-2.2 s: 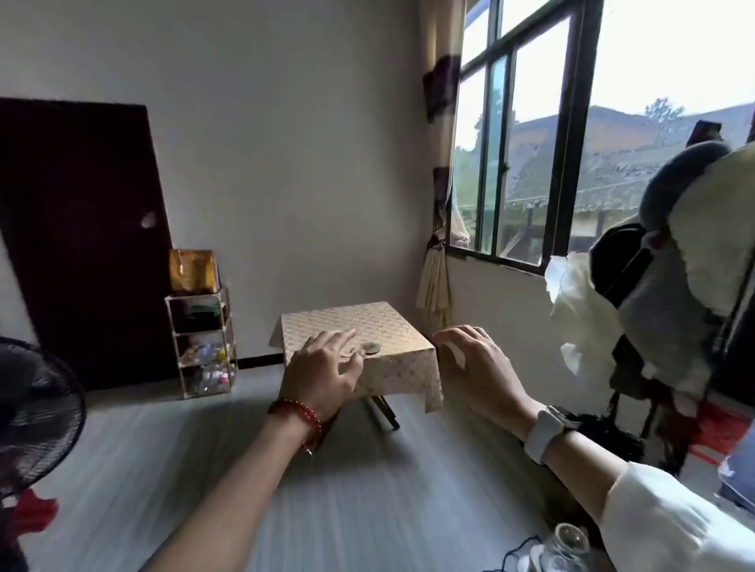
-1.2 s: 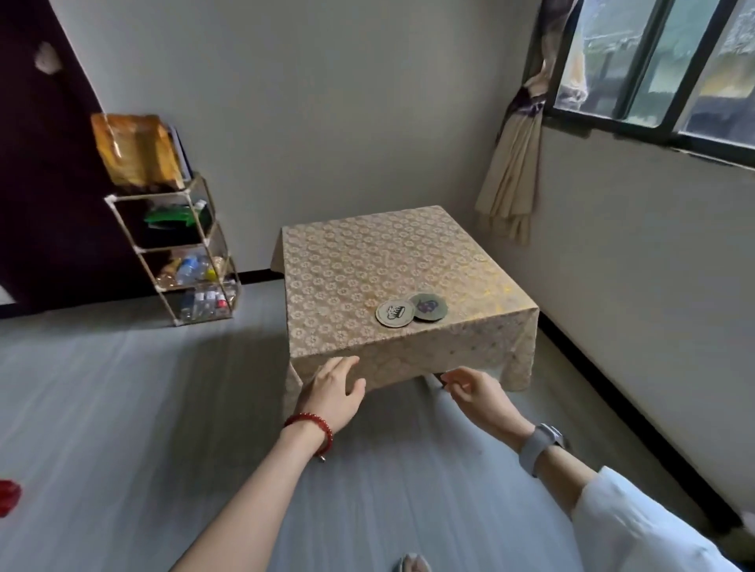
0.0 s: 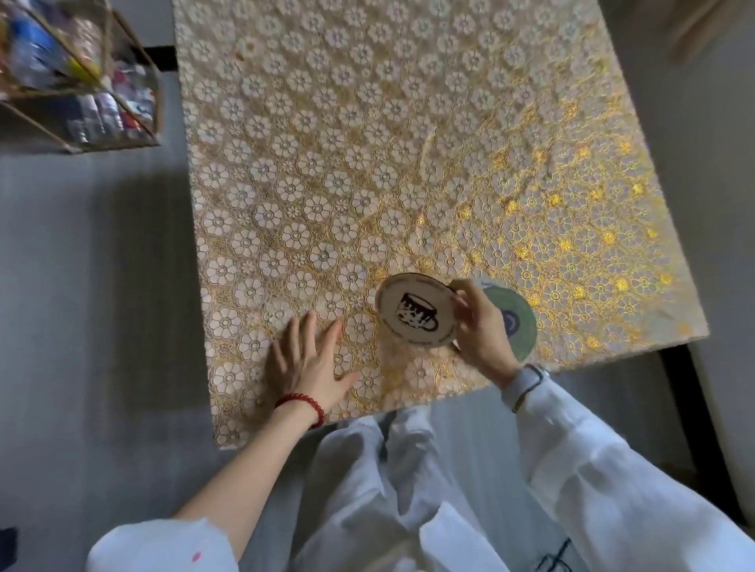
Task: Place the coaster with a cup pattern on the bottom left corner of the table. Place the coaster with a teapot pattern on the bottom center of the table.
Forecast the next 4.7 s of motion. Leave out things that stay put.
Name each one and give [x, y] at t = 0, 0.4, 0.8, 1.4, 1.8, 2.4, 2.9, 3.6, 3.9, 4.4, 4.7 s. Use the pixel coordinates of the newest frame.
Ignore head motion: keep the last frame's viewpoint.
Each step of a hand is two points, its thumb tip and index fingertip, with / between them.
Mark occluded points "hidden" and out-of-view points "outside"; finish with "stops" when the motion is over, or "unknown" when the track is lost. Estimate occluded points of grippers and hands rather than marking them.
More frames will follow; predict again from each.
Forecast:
cream coaster with mug pattern: [418, 310] [397, 350] [396, 350] [450, 343] [450, 343] [453, 347] stops
green coaster with teapot pattern: [505, 323] [505, 323] [491, 328] [554, 300] [565, 300] [565, 300] [565, 300] [560, 299] [555, 284] [344, 293] [266, 267]
grey coaster with kettle pattern: [486, 285] [486, 285] [464, 307] [539, 275] [545, 279] stops
left hand: [357, 365]/[338, 314] [370, 355]/[349, 333] [376, 361]/[355, 339] [418, 339]/[411, 327] [432, 369]/[407, 319] [438, 384]/[415, 321] [442, 388]/[415, 321] [397, 346]/[374, 302] [398, 346]/[376, 302] [241, 319]/[247, 306] [133, 314]/[146, 299]
right hand: [457, 308]/[446, 291] [432, 300]/[413, 282] [480, 313]/[503, 284] [558, 290]/[567, 251] [481, 333]/[485, 314] [491, 338]/[487, 328] [495, 341]/[488, 330] [566, 306]/[599, 299] [574, 272]/[572, 264] [366, 278]/[372, 267] [281, 270]/[291, 248]

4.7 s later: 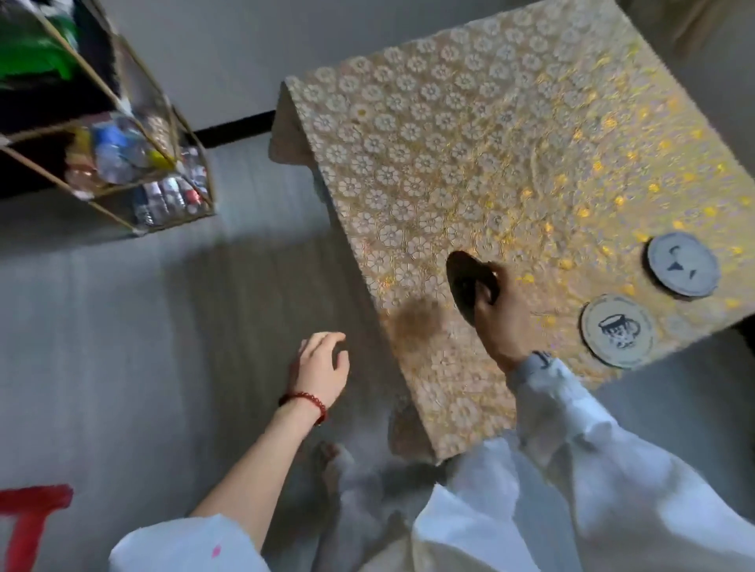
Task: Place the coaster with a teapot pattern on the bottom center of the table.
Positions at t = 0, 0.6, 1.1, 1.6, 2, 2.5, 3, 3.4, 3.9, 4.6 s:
green coaster with teapot pattern: [468, 287] [386, 241] [387, 231] [381, 230] [383, 229] [378, 210] [376, 208] [377, 207] [375, 204] hidden
left hand: [343, 352]/[344, 338] [302, 234]/[310, 217] [355, 221]/[376, 192] [354, 221]/[376, 195] [356, 224]/[381, 200] [348, 216]/[376, 182] [346, 216]/[375, 185] [347, 219]/[381, 188] [346, 204]/[380, 186] outside
right hand: [486, 286]/[487, 266] [414, 231]/[415, 219] [415, 230]/[419, 219] [410, 231]/[417, 221] [412, 229]/[418, 222] [407, 212]/[412, 205] [405, 209]/[421, 201] [368, 250]/[406, 243] [382, 241]/[401, 245] outside

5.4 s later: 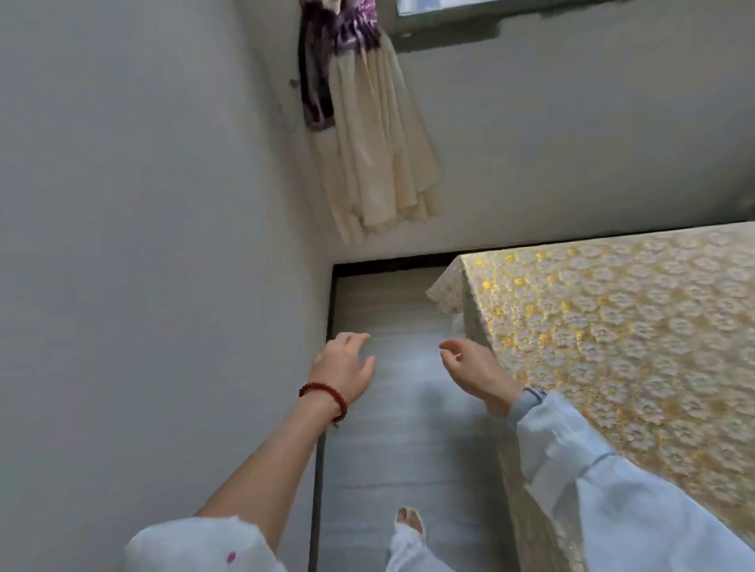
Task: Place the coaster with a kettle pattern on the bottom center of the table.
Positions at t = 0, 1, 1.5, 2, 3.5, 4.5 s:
grey coaster with kettle pattern: outside outside outside outside [554, 402] [555, 401]
left hand: [373, 353]/[368, 332] [711, 286]/[723, 269] [719, 286]/[729, 273] [694, 291]/[704, 282] [512, 392]/[556, 370] [513, 394]/[558, 374]
right hand: [446, 348]/[441, 345] outside outside outside [587, 414]/[593, 409] [541, 419]/[590, 411]

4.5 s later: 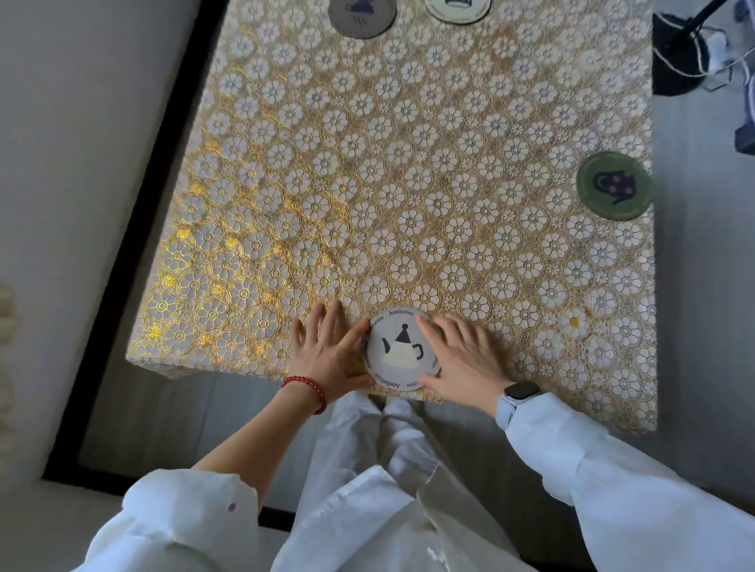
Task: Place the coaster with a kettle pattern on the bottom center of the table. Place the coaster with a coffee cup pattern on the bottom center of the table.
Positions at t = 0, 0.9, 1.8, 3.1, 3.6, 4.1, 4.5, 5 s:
brown coaster with coffee cup pattern: [362, 11] [362, 11] [362, 11] [289, 47] [224, 134] [227, 128] [234, 138] [234, 137]
left hand: [375, 381]/[367, 315] outside outside [276, 38]/[314, 21] [230, 97]/[259, 106] [224, 100]/[256, 105] [210, 118]/[261, 112] [217, 120]/[265, 112]
right hand: [415, 371]/[420, 312] outside/[13, 173] outside/[197, 10] [293, 68]/[307, 52] [250, 140]/[260, 138] [238, 144]/[262, 137] [200, 148]/[236, 166] [202, 143]/[232, 163]

